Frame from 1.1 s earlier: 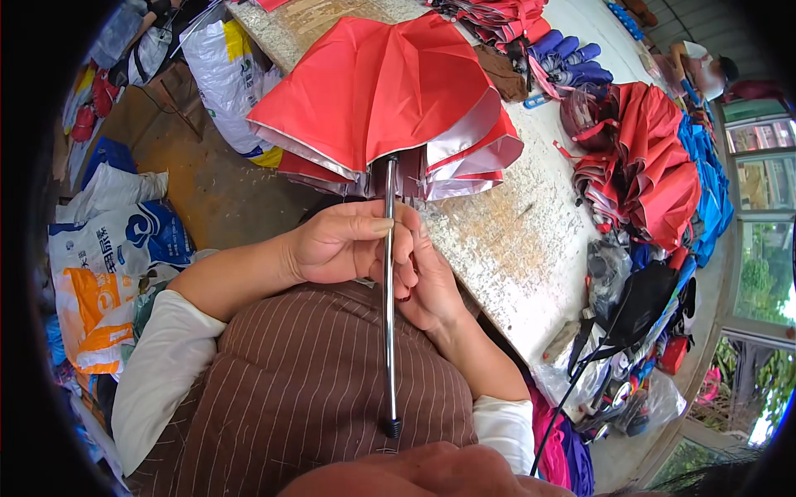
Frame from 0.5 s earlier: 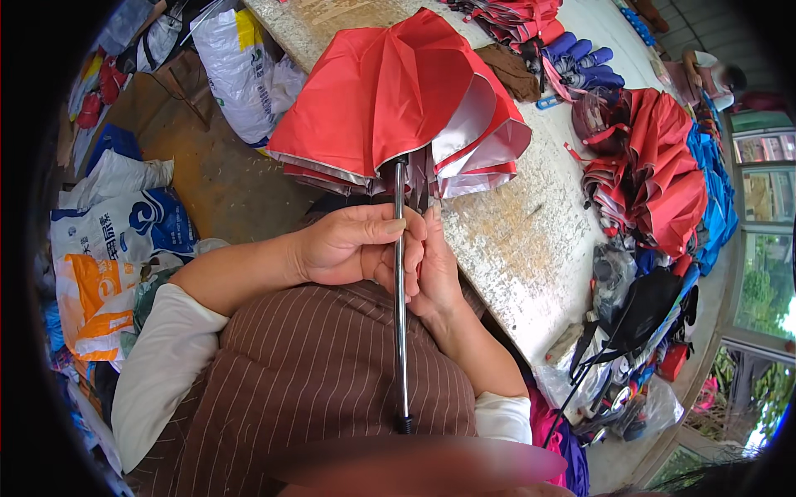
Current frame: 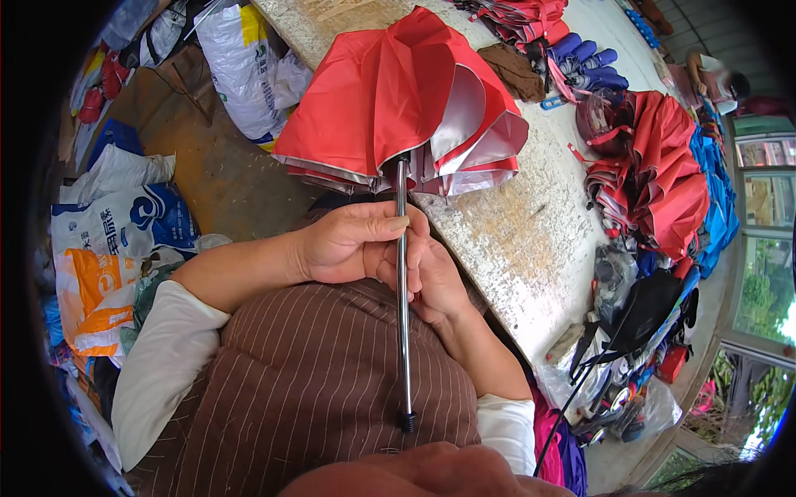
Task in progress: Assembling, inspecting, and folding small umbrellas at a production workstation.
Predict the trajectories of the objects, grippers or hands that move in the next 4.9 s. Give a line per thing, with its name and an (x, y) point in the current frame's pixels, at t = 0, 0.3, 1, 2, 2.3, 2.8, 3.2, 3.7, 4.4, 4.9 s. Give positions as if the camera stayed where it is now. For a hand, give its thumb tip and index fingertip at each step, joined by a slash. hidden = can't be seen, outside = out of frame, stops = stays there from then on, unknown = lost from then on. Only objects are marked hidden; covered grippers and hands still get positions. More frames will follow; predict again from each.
red folding umbrella with silver lining: (400, 112) (400, 112) (410, 94) (408, 51) (578, 75) (663, 86) (668, 118) (655, 151) (705, 244) (705, 244)
red folding umbrella with silver lining: hidden hidden hidden hidden hidden outside outside (549, 18) (744, 149) hidden
red-handled thread snips: (414, 288) (449, 221) hidden hidden hidden (565, 222) stops
sewing needle: hidden hidden (442, 194) (475, 171) (504, 189) (536, 211) (536, 211) (536, 211) (536, 211) hidden
left hand: (400, 218)/(423, 231) (391, 214)/(415, 225) (357, 159)/(396, 168) (330, 134)/(369, 137) (454, 203)/(450, 200) (396, 116)/(398, 98) (475, 38)/(469, 38) (527, 24)/(514, 28) (408, 196)/(406, 188) (433, 146)/(436, 173)
right hand: (423, 223)/(400, 249) (430, 220)/(450, 214) (445, 214)/(437, 218) (491, 193)/(480, 191) (579, 147)/(563, 142) (672, 132)/(681, 132) (688, 129)/(704, 147) (627, 193)/(645, 191) (694, 146)/(673, 115) (615, 132)/(582, 118)

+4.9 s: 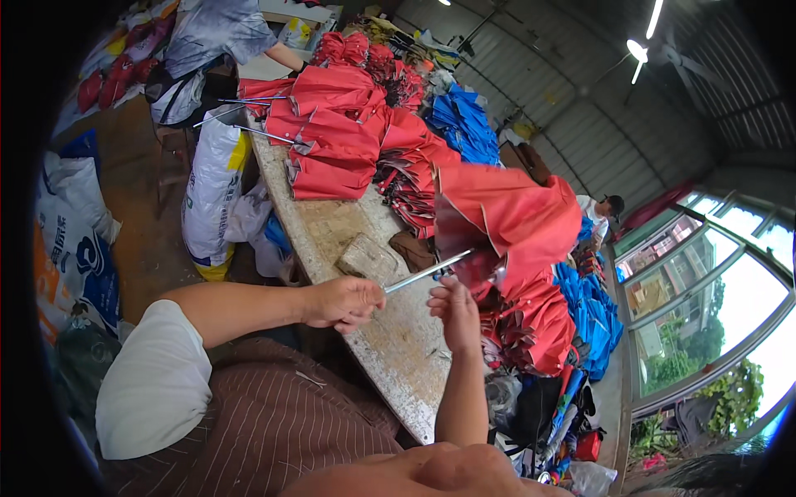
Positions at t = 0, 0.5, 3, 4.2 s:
red folding umbrella with silver lining: (504, 226) (550, 212) (562, 304) (459, 265)
left hand: (379, 293)/(377, 309) (415, 323)/(413, 340) (253, 282)/(259, 309) (357, 272)/(362, 279)
right hand: (475, 284)/(456, 280) (535, 232)/(520, 234) (478, 135)/(457, 129) (481, 430)/(497, 426)

